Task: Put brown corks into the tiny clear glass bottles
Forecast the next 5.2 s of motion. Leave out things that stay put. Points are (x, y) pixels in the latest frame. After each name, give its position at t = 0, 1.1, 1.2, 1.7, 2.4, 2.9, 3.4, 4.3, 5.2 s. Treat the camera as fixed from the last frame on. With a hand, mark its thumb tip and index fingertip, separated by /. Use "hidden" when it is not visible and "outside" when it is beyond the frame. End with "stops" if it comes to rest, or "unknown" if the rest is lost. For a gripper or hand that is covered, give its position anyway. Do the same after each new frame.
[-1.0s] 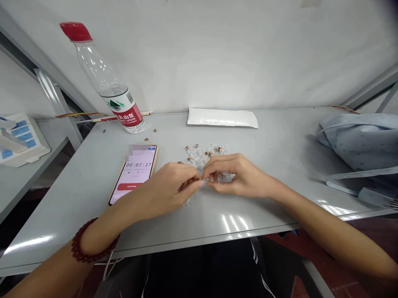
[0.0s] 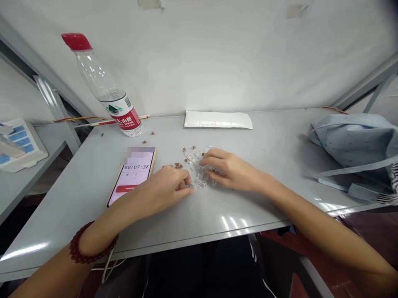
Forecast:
tiny clear glass bottle: hidden hidden hidden (226, 182) (224, 185) (208, 175) (207, 175) hidden hidden
left hand: (192, 189)/(187, 193) (201, 177)/(194, 187) (197, 176)/(189, 188) (180, 179)/(167, 189) (206, 187)/(207, 182) (204, 178)/(209, 181) (205, 175)/(207, 182) (186, 162)/(183, 163) (178, 166)/(178, 170)
right hand: (209, 171)/(200, 169) (203, 176)/(204, 175) (206, 174)/(206, 175) (226, 180)/(229, 179) (226, 189)/(226, 189) (206, 182)/(204, 174) (207, 182)/(206, 184) (191, 155)/(185, 156) (191, 158)/(187, 158)

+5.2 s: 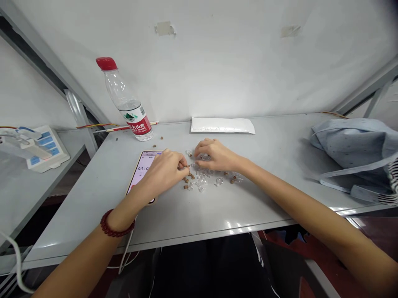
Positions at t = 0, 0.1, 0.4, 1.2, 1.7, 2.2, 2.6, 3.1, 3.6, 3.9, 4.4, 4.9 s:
left hand: (187, 167)/(186, 172) (185, 163)/(185, 168) (183, 159)/(183, 163) (185, 165)/(178, 172) (194, 171)/(190, 166) (191, 165)/(190, 160) (191, 162)/(188, 170) (185, 168)/(184, 171) (195, 177)/(192, 173) (191, 172)/(190, 174) (189, 170)/(188, 170) (194, 157)/(191, 162)
right hand: (198, 161)/(194, 160) (197, 156)/(190, 155) (193, 155)/(184, 158) (201, 153)/(195, 157) (201, 158)/(198, 156) (202, 158)/(191, 154) (202, 159)/(195, 162) (201, 157)/(197, 160) (212, 145)/(208, 151) (213, 148)/(208, 153) (213, 153)/(207, 157) (199, 156)/(196, 158)

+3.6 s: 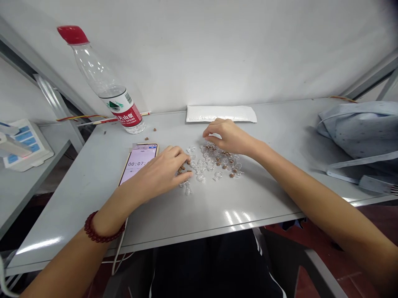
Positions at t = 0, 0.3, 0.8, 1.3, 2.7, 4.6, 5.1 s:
left hand: (192, 171)/(188, 168) (186, 166)/(186, 168) (185, 164)/(184, 164) (188, 150)/(186, 155) (192, 158)/(191, 162) unknown
right hand: (209, 136)/(205, 142) (210, 139)/(206, 145) (211, 144)/(204, 149) (194, 149)/(191, 151) (213, 146)/(209, 149) (237, 195)/(256, 196) (229, 160)/(221, 165)

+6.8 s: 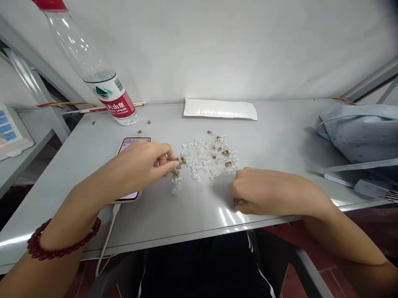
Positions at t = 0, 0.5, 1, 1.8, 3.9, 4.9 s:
tiny clear glass bottle: (239, 204) (202, 173) (216, 153) hidden hidden hidden
left hand: (177, 163)/(169, 169) (201, 172)/(180, 188) (172, 167)/(150, 171) (178, 161)/(157, 171) (184, 163)/(172, 176) (177, 168)/(168, 177)
right hand: (240, 202)/(260, 206) (202, 178)/(203, 181) (220, 153)/(219, 157) (219, 154)/(214, 156) (239, 166)/(248, 169) (208, 154)/(213, 158)

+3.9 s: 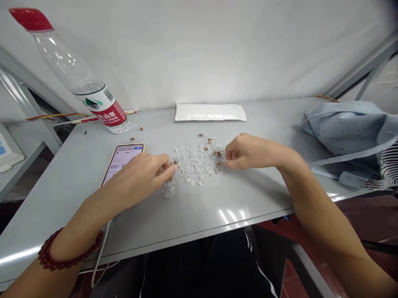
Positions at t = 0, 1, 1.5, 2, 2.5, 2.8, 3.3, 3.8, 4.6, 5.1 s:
tiny clear glass bottle: hidden hidden hidden hidden hidden hidden (222, 178) (196, 171) (210, 142) hidden
left hand: (176, 167)/(165, 180) (170, 172)/(161, 182) (164, 169)/(157, 177) unknown
right hand: (230, 166)/(238, 168) (199, 157)/(204, 160) (225, 162)/(221, 165) (227, 162)/(221, 163) (202, 169)/(202, 168) (212, 162)/(208, 159) (226, 182)/(226, 183) (194, 172)/(194, 172) (213, 144)/(213, 146) (230, 152)/(221, 151)

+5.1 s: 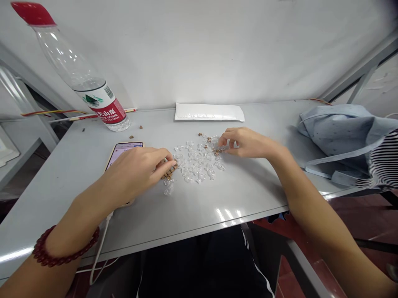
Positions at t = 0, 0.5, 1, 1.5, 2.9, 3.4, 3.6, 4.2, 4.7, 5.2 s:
tiny clear glass bottle: (222, 149) (197, 167) (207, 154) hidden hidden hidden hidden hidden hidden hidden
tiny clear glass bottle: hidden hidden hidden hidden (211, 144) (211, 144) (211, 144) (211, 145) (211, 146) (199, 161)
small brown cork: hidden hidden hidden hidden (207, 144) (207, 144) (207, 144) (207, 144) (207, 144) (195, 165)
left hand: (172, 162)/(166, 170) (192, 167)/(185, 176) (174, 163)/(160, 176) (170, 159)/(160, 166) (165, 154)/(145, 169) (178, 160)/(162, 175) (190, 164)/(181, 175) (178, 165)/(167, 179) (162, 159)/(158, 160) (192, 167)/(185, 170)
right hand: (229, 151)/(220, 150) (201, 170)/(199, 170) (210, 155)/(208, 156) (222, 159)/(220, 157) (226, 142)/(216, 140) (225, 148)/(220, 148) (209, 158)/(205, 158) (206, 156)/(204, 158) (218, 151)/(211, 149) (197, 166)/(198, 157)

